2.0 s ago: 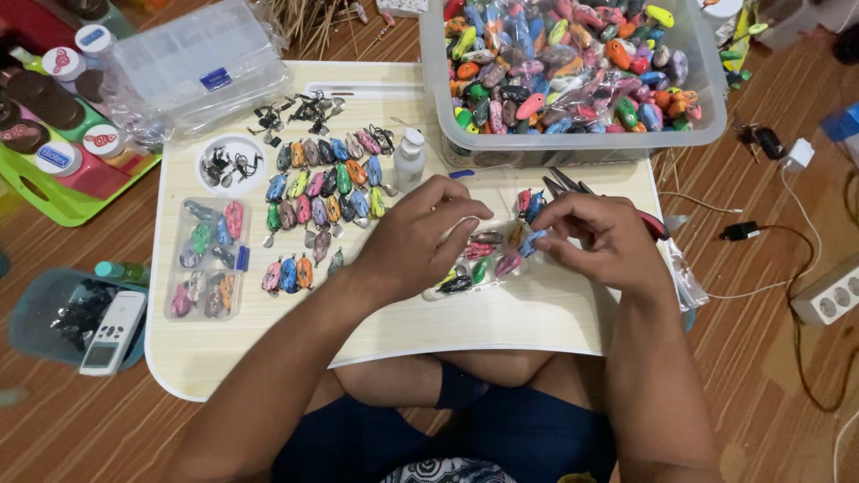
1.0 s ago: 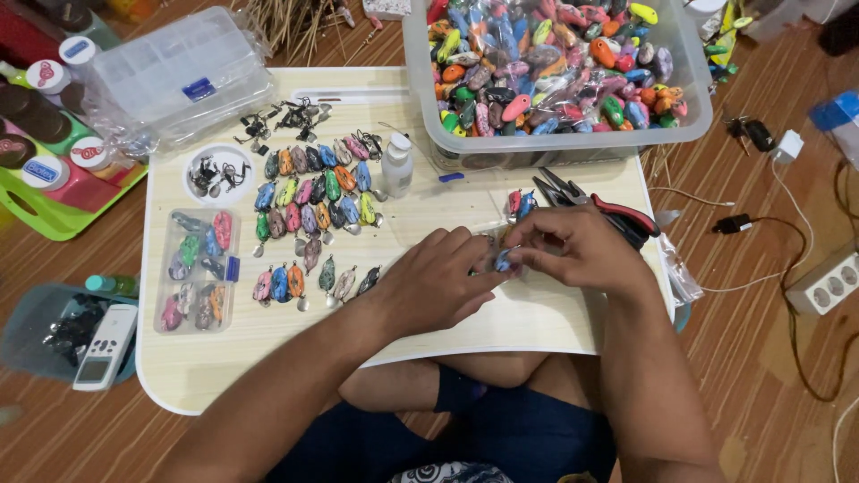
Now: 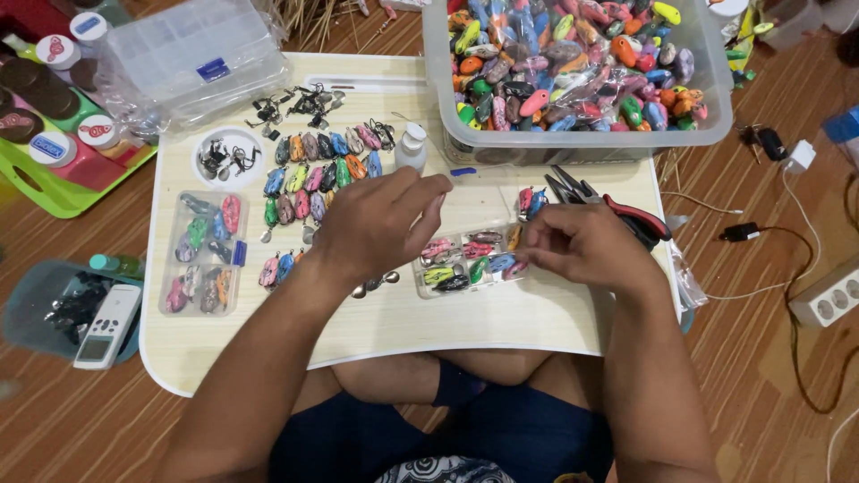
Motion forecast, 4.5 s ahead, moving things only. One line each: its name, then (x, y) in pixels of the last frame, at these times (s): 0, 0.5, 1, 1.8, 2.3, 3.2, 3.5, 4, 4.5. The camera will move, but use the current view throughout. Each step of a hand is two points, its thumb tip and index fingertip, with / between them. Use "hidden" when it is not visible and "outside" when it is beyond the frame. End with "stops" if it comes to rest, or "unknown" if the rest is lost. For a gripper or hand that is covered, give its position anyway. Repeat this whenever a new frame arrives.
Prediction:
blue frog lure: (501, 263) (501, 263) (501, 268) (508, 263) (508, 263) (508, 263) (514, 241) (512, 204) (511, 163)
clear compartment box filled with lures: (470, 260) (470, 260) (470, 260) (470, 260) (481, 255) (487, 257) (492, 237) (486, 179) (482, 175)
left hand: (435, 195)/(444, 184) (443, 206)/(445, 197) (437, 198)/(432, 198) (414, 215)/(401, 219) (453, 244)/(434, 208) (454, 293)/(470, 247) (454, 271)/(469, 234) (472, 226)/(444, 214) (472, 223)/(438, 214)
right hand: (529, 261)/(532, 249) (527, 272)/(529, 257) (518, 278)/(514, 268) (539, 260)/(538, 236) (542, 256)/(543, 227) (546, 212)/(557, 199) (596, 181)/(615, 171) (518, 223)/(575, 180) (509, 213)/(559, 172)

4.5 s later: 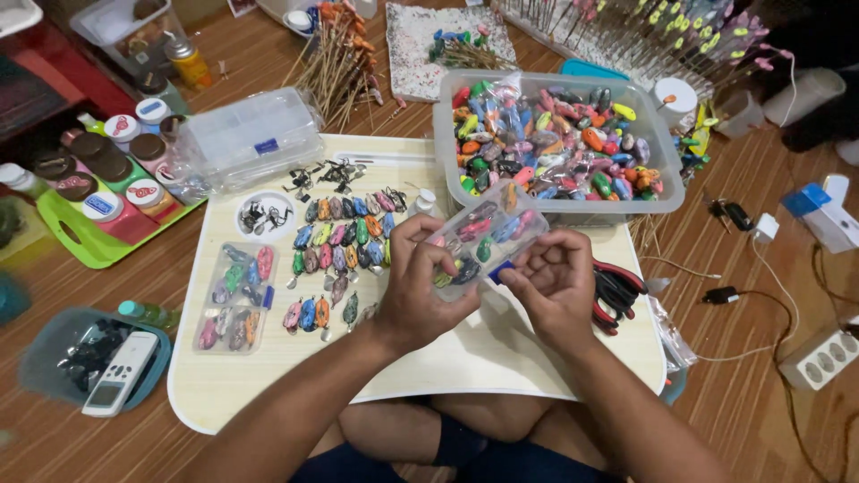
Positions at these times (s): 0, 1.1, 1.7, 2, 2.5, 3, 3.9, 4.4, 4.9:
blue frog lure: (506, 229) (505, 220) (510, 220) (484, 228) hidden hidden hidden hidden hidden
clear compartment box filled with lures: (483, 237) (474, 229) (480, 228) (449, 244) (230, 299) (215, 305) (212, 299) stops
empty clear compartment box in plastic wrap: (250, 129) (250, 129) (250, 129) (250, 129) (250, 129) (250, 129) (273, 125) (333, 112) (406, 191)
left hand: (475, 278)/(446, 269) (472, 273)/(412, 244) (475, 283)/(442, 231) (453, 300)/(427, 215) (271, 331)/(194, 287) (259, 328)/(183, 290) (288, 161)/(258, 91) (390, 136)/(251, 21) (396, 169)/(357, 136)
right hand: (506, 269)/(546, 236) (497, 258)/(537, 219) (503, 257)/(544, 221) (492, 273)/(530, 236) (428, 296)/(435, 265) (344, 296)/(341, 274) (402, 254)/(401, 235) (414, 257)/(451, 211) (465, 234)/(478, 195)

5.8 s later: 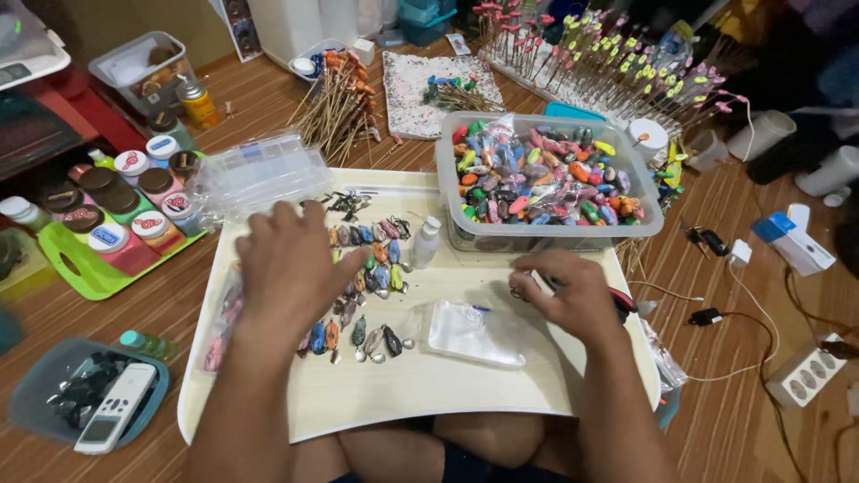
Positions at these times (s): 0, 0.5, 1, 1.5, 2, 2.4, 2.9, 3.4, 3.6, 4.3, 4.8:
clear compartment box filled with lures: (228, 315) (271, 289) (483, 254) (538, 272) (522, 245) (571, 237) (533, 300) (549, 303) (540, 301) (546, 316) (544, 329)
clear plastic bag: (523, 174) (549, 178) (557, 202) (583, 218) (536, 195) (375, 135) (493, 224) (476, 210) (515, 212) (473, 296) (457, 328)
left hand: (360, 249)/(312, 214) (290, 311)/(252, 279) (467, 326)/(472, 215) (538, 327)/(527, 243) (543, 278)/(518, 193) (407, 176)/(355, 118) (458, 211)/(476, 227) (451, 217)/(492, 218) (460, 222)/(508, 218) (472, 271)/(476, 231) (490, 274)/(462, 282)
right hand: (516, 279)/(513, 268) (589, 199)/(586, 182) (578, 206)/(577, 194) (600, 203)/(606, 189) (550, 239)/(559, 218) (639, 208)/(622, 175) (537, 252)/(513, 220) (516, 261)/(499, 229) (530, 240)/(513, 239) (514, 252)/(492, 233) (498, 272)/(480, 252)

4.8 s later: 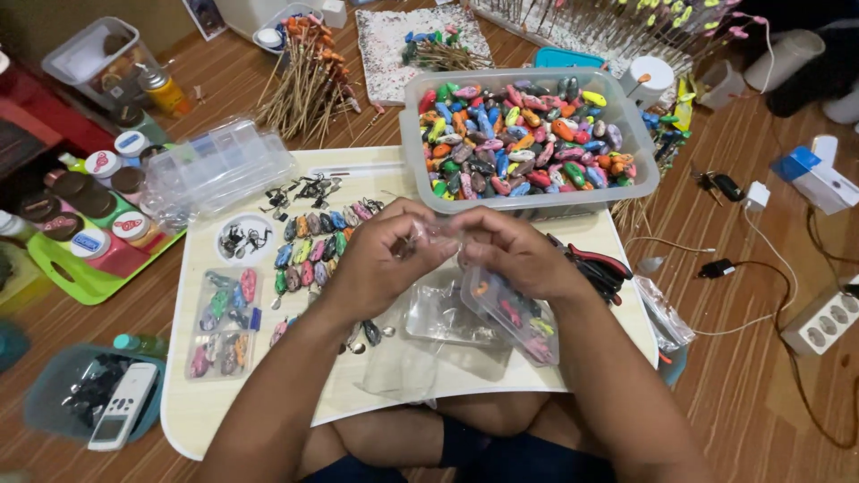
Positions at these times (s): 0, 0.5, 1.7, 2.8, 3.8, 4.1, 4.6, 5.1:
clear compartment box filled with lures: (510, 311) (562, 240) (508, 232) (502, 235) (497, 234) (491, 252) (488, 256) (452, 292)
clear plastic bag: (427, 311) (434, 303) (428, 326) (425, 330) (440, 310) (453, 302) (456, 295) (453, 269)
left hand: (452, 253)/(426, 263) (433, 231)/(444, 249) (479, 262)/(469, 258) (483, 259)/(456, 243) (492, 285)/(463, 201) (501, 288)/(461, 192) (508, 304)/(463, 190) (475, 245)/(438, 175)
right hand: (469, 246)/(448, 226) (627, 152)/(555, 172) (562, 171)/(546, 171) (547, 165)/(529, 167) (568, 174)/(551, 171) (539, 183)/(534, 184) (517, 193)/(524, 199) (472, 252)/(474, 239)

